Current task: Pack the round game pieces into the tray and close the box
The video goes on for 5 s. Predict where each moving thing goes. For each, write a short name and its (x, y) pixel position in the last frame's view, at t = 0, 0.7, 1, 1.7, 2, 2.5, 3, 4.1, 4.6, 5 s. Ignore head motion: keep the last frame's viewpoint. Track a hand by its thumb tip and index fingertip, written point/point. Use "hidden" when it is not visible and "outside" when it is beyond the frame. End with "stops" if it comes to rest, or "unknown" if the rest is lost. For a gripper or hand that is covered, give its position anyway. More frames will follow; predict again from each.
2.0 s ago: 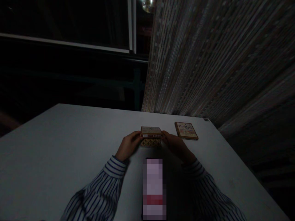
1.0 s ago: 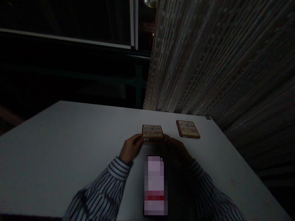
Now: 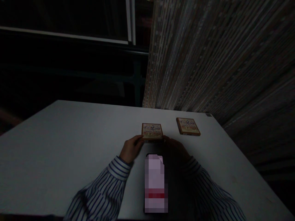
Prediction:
left hand: (143, 141)/(144, 136) (143, 141)/(144, 137) (144, 142)/(145, 138) (143, 141)/(146, 136) (143, 141)/(146, 137) (143, 141)/(146, 138) (143, 142)/(146, 138) (150, 132)/(147, 125) stops
right hand: (166, 145)/(161, 136) (166, 146)/(162, 138) (166, 146)/(161, 139) (165, 145)/(160, 138) (165, 145)/(160, 138) (165, 145)/(160, 139) (163, 143)/(159, 138) (162, 143)/(160, 139) (161, 138)/(159, 133) (154, 133)/(155, 126)

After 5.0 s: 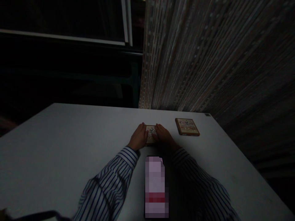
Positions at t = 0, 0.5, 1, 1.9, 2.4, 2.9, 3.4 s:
left hand: (148, 131)/(147, 126) (149, 132)/(147, 125) (150, 133)/(147, 125) (144, 136)/(144, 132) (143, 135)/(143, 130) (142, 133)/(142, 130) (141, 132)/(141, 130)
right hand: (153, 135)/(154, 127) (154, 135)/(155, 128) (155, 135)/(155, 129) (158, 138)/(158, 134) stops

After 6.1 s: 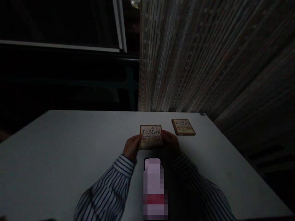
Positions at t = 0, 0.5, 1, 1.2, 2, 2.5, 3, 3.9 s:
brown Chinese chess box with printed lid: (151, 136) (153, 137) (160, 137) (163, 137) (176, 141) (184, 144) (190, 146) (193, 147)
left hand: (144, 135)/(145, 136) (145, 136)/(147, 136) (151, 136)/(152, 136) (155, 136)/(155, 137) (168, 140)/(168, 141) (176, 142)/(171, 141) (180, 144)/(176, 144) (184, 147)/(182, 150)
right hand: (161, 134)/(160, 131) (163, 133)/(161, 131) (171, 134)/(170, 132) (175, 135)/(173, 133) (187, 138)/(187, 136) (195, 140)/(193, 138) (201, 144)/(199, 142) (204, 146)/(201, 144)

